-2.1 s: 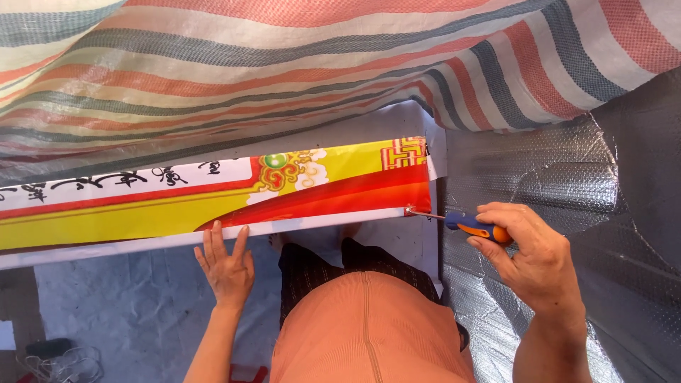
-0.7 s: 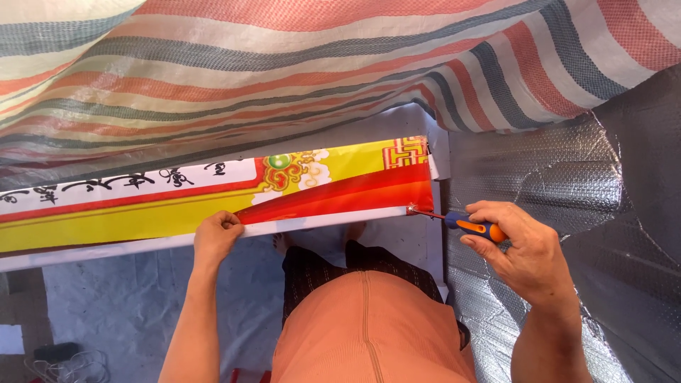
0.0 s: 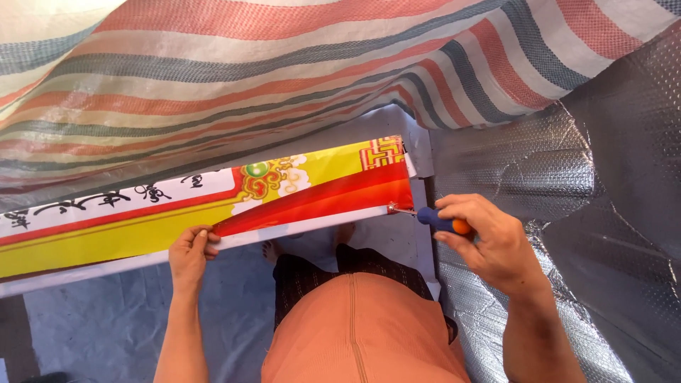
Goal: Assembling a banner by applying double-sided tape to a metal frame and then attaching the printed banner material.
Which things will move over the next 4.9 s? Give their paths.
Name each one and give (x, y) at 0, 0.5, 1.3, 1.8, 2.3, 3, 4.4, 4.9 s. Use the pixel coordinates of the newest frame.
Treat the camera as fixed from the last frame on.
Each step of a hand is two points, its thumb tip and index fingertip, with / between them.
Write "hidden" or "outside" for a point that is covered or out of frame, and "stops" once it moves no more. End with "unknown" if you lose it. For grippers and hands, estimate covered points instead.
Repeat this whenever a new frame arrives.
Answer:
blue and orange screwdriver: (431, 217) (430, 217) (429, 214) (430, 214) (436, 217) (437, 223) (301, 268) (187, 269)
left hand: (201, 233)/(210, 230) (354, 233)/(366, 207) (365, 221)/(390, 198) (364, 220)/(389, 199) (365, 220)/(389, 199) (365, 222)/(390, 199) (209, 271)/(207, 246) (154, 280)/(145, 254)
right hand: (435, 236)/(440, 216) (440, 236)/(437, 212) (431, 226)/(437, 209) (434, 236)/(435, 211) (440, 232)/(445, 211) (448, 242)/(448, 220) (313, 280)/(316, 257) (195, 283)/(197, 262)

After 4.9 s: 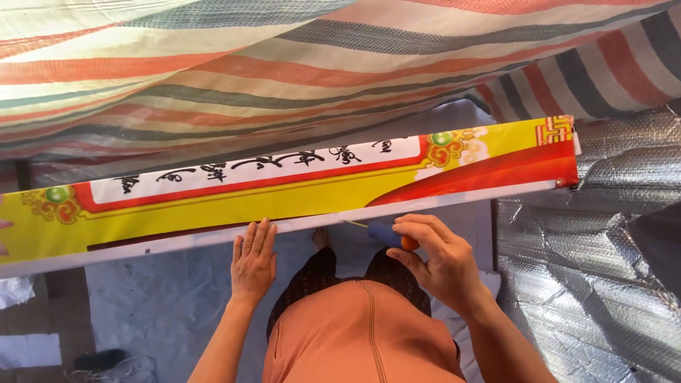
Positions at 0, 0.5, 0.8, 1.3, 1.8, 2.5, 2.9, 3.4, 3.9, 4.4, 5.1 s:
blue and orange screwdriver: (383, 233) (365, 234) (355, 234) (349, 232) (356, 247) (182, 304) (160, 306) (140, 303) (121, 313) (98, 315) (114, 296)
left hand: (272, 252)/(274, 226) (257, 252)/(262, 230) (262, 253)/(271, 230) (263, 254)/(268, 219) (267, 253)/(276, 219) (173, 274)/(190, 249) (184, 278)/(200, 256) (191, 283)/(204, 259) (187, 282)/(201, 258) (183, 285)/(197, 258) (181, 288)/(197, 259)
right hand: (390, 246)/(395, 226) (360, 247)/(368, 231) (349, 245)/(357, 230) (345, 242)/(357, 230) (350, 258)/(361, 250) (173, 321)/(184, 306) (150, 319)/(160, 303) (130, 314)/(142, 301) (106, 328)/(116, 313) (84, 325)/(84, 310) (101, 306)/(104, 290)

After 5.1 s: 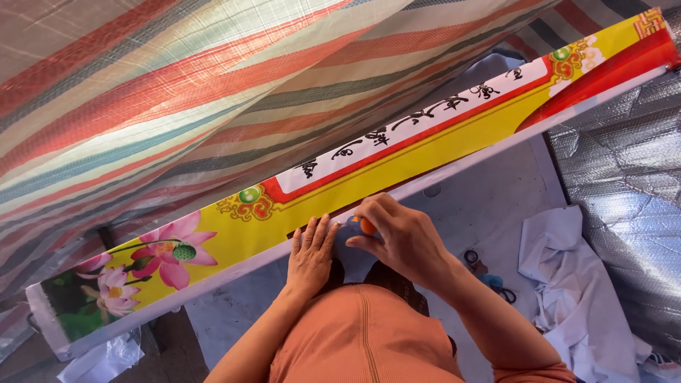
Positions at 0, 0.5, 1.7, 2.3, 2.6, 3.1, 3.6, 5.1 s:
blue and orange screwdriver: (362, 223) (360, 231) (357, 222) (353, 224) (352, 225) (351, 220) (352, 222) (345, 227)
left hand: (326, 261)/(336, 224) (325, 257)/(336, 223) (324, 256)/(335, 220) (324, 256)/(335, 220) (323, 257)/(334, 220) (323, 255)/(333, 218) (321, 256)/(331, 219) (355, 230)/(359, 210)
right hand: (352, 239)/(355, 220) (359, 245)/(364, 229) (368, 238)/(360, 225) (359, 241)/(356, 226) (360, 244)/(355, 230) (364, 238)/(357, 226) (361, 238)/(357, 227) (349, 243)/(352, 230)

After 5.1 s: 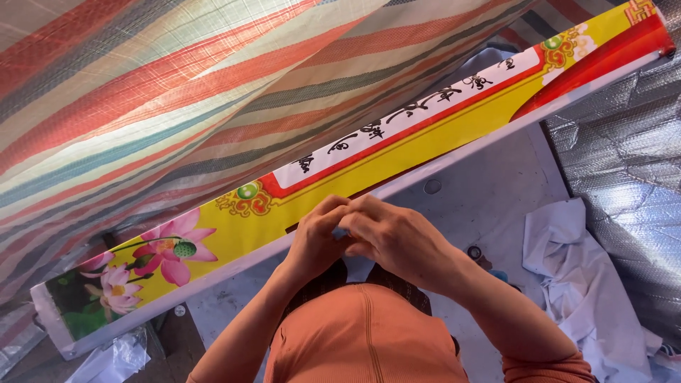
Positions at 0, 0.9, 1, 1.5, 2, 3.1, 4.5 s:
left hand: (358, 234)/(359, 214) (351, 231)/(351, 203) (353, 231)/(354, 209) (356, 228)/(357, 196) (355, 227)/(355, 205) (349, 225)/(354, 194) (352, 224)/(353, 197)
right hand: (347, 246)/(348, 233) (345, 234)/(353, 220) (344, 238)/(347, 224) (349, 231)/(355, 222) (347, 234)/(351, 214) (346, 230)/(347, 215) (339, 230)/(347, 219)

